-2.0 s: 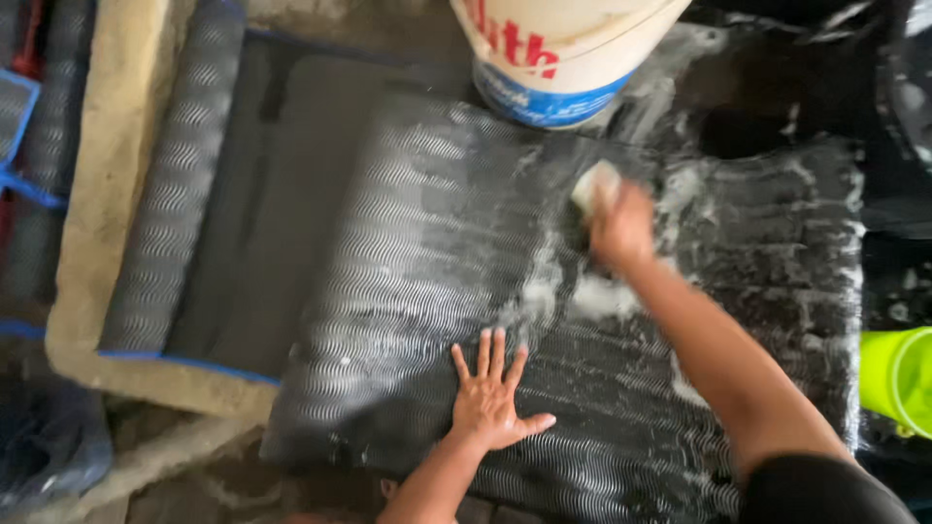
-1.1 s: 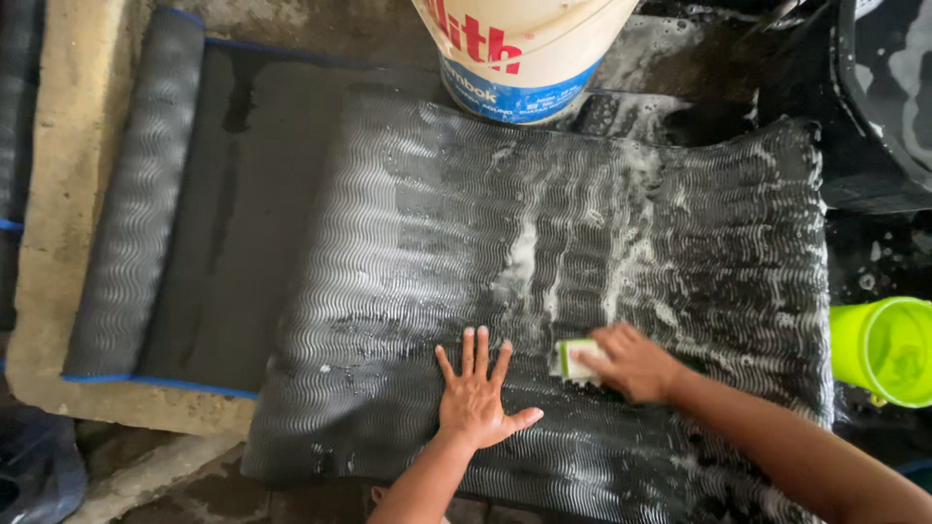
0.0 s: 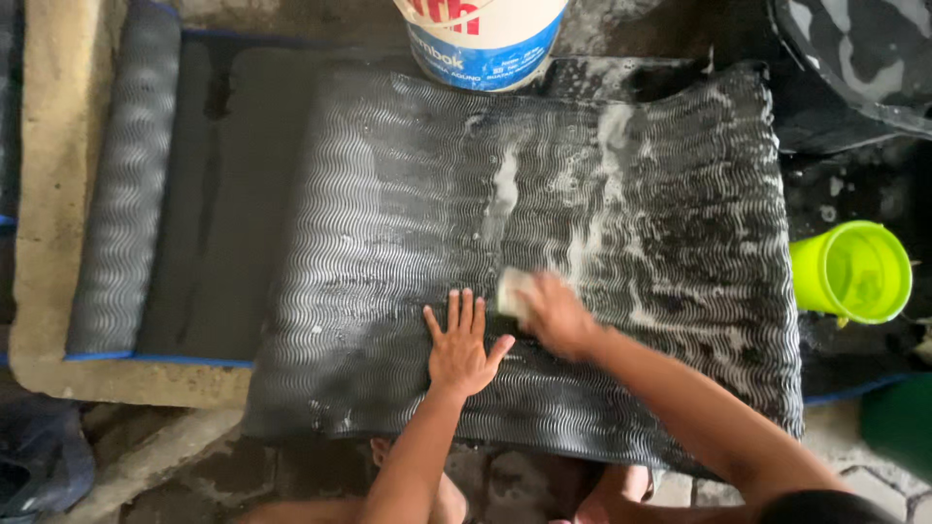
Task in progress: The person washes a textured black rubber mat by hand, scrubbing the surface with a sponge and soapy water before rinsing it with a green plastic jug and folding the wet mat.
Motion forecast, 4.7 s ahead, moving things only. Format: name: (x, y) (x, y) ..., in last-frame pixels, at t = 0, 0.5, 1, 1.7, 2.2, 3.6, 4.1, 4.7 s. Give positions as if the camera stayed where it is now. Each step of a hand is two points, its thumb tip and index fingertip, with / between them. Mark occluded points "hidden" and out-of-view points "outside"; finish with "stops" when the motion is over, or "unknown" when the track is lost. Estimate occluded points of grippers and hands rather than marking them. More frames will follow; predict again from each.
green and white scrub brush: (517, 294) (549, 305) (547, 345) (506, 406) (475, 417) (436, 379) (478, 381) (557, 414)
left hand: (514, 347)/(481, 311) (514, 347)/(485, 315) (525, 372)/(493, 330) (452, 429)/(453, 339) (429, 411)/(454, 333) (415, 342)/(425, 345) (452, 353)/(444, 341) (493, 405)/(472, 331)
right hand: (518, 320)/(515, 289) (554, 333)/(550, 296) (548, 377)/(544, 344) (517, 435)/(499, 410) (483, 444)/(462, 421) (438, 411)/(422, 381) (483, 406)/(467, 380) (565, 444)/(550, 419)

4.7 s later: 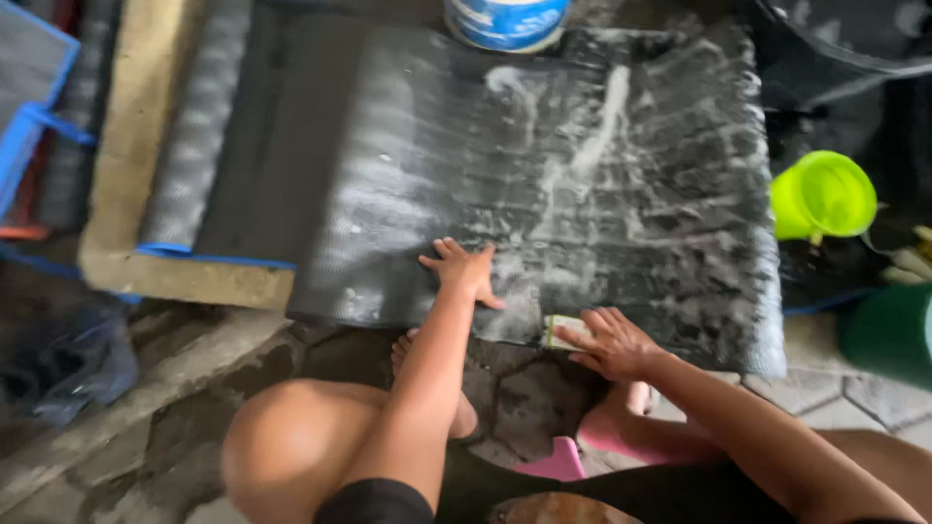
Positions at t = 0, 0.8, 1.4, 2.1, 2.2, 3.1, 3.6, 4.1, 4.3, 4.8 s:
green and white scrub brush: (566, 332) (594, 306) (569, 282) (563, 160) (565, 139) (487, 160) (462, 168) (453, 179) (530, 73) (507, 200)
left hand: (509, 319)/(492, 259) (507, 323)/(492, 256) (542, 295)/(491, 248) (539, 297)/(498, 254) (539, 293)/(501, 253) (538, 298)/(525, 246) (538, 295)/(524, 244) (539, 297)/(524, 246) (540, 302)/(524, 245) (540, 293)/(525, 246)
right hand: (573, 361)/(560, 334) (596, 347)/(586, 320) (568, 305)/(558, 272) (557, 182)/(570, 170) (549, 163)/(548, 142) (491, 168)/(499, 175) (472, 182)/(461, 172) (459, 195)/(448, 177) (523, 100)/(527, 97) (509, 214)/(497, 206)

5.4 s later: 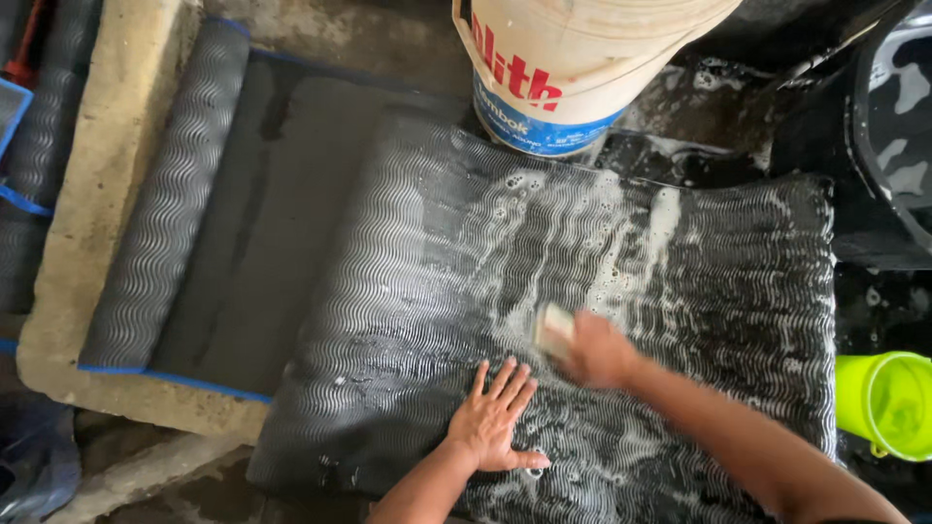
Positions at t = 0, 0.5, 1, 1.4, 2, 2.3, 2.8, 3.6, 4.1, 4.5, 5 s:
green and white scrub brush: (553, 330) (643, 187) (621, 263) (609, 264) (600, 206) (539, 353) (465, 357) (437, 258) (456, 252) (518, 289) (564, 232)
right hand: (562, 356)/(560, 341) (621, 207)/(638, 169) (610, 285)/(616, 284) (593, 290)/(609, 270) (584, 225)/(601, 192) (542, 374)/(535, 356) (477, 374)/(486, 348) (452, 298)/(456, 278) (468, 277)/(480, 261) (517, 310)/(513, 288) (556, 271)/(562, 231)

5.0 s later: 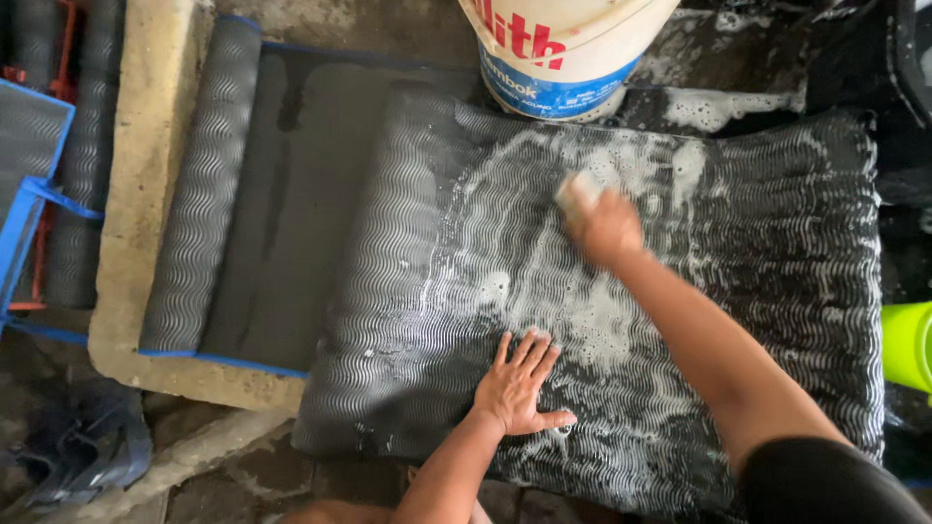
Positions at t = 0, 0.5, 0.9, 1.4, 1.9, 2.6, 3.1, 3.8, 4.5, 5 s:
green and white scrub brush: (580, 196) (638, 191) (622, 310) (588, 432) (611, 464) (569, 405) (484, 390) (499, 411) (649, 386) outside
left hand: (573, 431)/(559, 355) (571, 428)/(557, 357) (574, 431)/(552, 361) (549, 390)/(537, 355) (558, 421)/(531, 369) (519, 460)/(502, 365) (433, 397)/(451, 366) (459, 391)/(452, 342) (570, 497)/(530, 389) (600, 496)/(565, 407)
right hand: (574, 236)/(577, 195) (618, 217)/(631, 175) (609, 329)/(604, 291) (582, 453)/(569, 414) (608, 480)/(593, 445) (554, 428)/(554, 391) (488, 408)/(474, 375) (503, 435)/(485, 408) (630, 402)/(642, 362) (924, 424)/outside

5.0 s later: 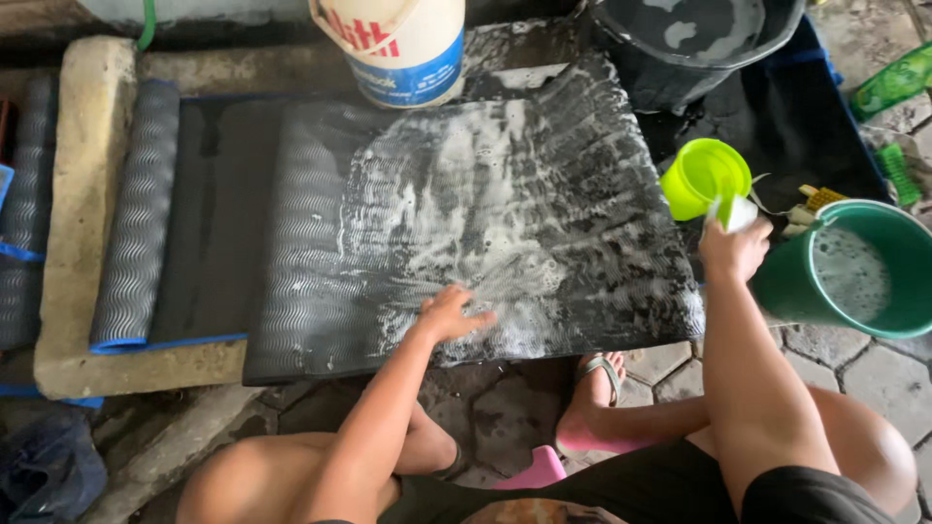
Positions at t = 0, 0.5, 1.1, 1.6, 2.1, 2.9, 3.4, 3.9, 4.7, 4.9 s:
green and white scrub brush: (732, 215) (723, 243) stops
black wavy-textured rubber mat: (473, 233) (463, 233) (461, 217) (455, 232) (452, 229) (470, 191) (512, 205) (521, 191) (506, 208) (485, 209)
left hand: (500, 330)/(473, 300) (502, 320)/(453, 293) (507, 373)/(509, 280) (477, 316)/(481, 301) (452, 287)/(466, 259) (591, 272)/(630, 242) (675, 260)/(694, 223) (581, 343)/(529, 287) (560, 310)/(536, 266) (528, 318)/(505, 277)
right hand: (703, 226)/(744, 227) (625, 245)/(677, 217) (657, 165)/(664, 165) (606, 239)/(655, 210) (649, 199)/(645, 205) (595, 216)/(594, 187) (608, 314)/(590, 292) (599, 277)/(615, 224) (642, 171)/(681, 126) (616, 141)/(636, 120)

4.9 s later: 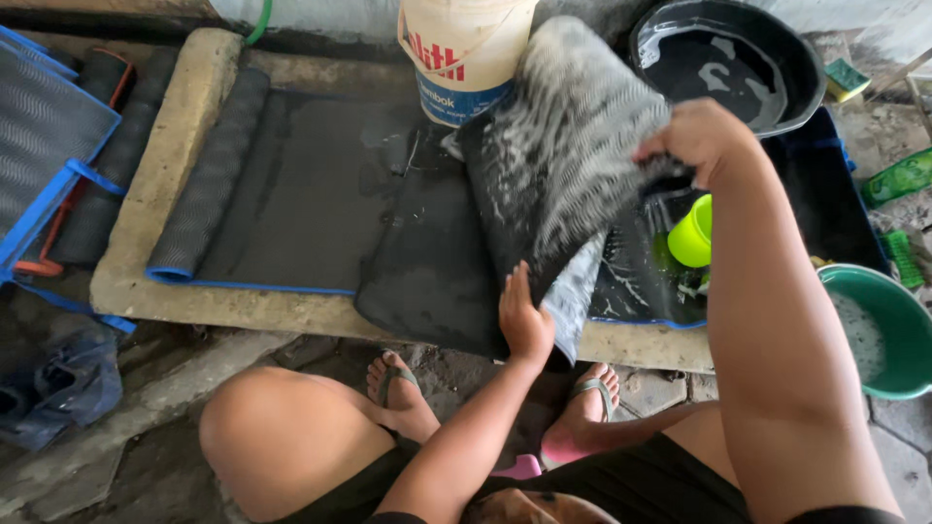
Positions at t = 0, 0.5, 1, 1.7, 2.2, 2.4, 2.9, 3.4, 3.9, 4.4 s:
black wavy-textured rubber mat: (517, 204) (526, 137) (506, 222) (515, 219) (520, 242) (488, 225) (495, 197) (520, 250) (516, 252) (515, 229)
left hand: (536, 317)/(523, 272) (383, 184)/(414, 149) (503, 292)/(517, 282) (503, 244)/(498, 245) (500, 263)/(471, 271) (446, 241)/(408, 235) (477, 246)/(410, 193) (495, 275)/(457, 270) (500, 247)/(513, 277) (458, 236)/(405, 230)
right hand: (638, 159)/(658, 146) (661, 158)/(683, 98) (630, 261)/(618, 285) (632, 242)/(653, 254) (621, 287)/(643, 290) (582, 278)/(599, 278) (594, 270)/(614, 273) (657, 304)/(683, 305) stops

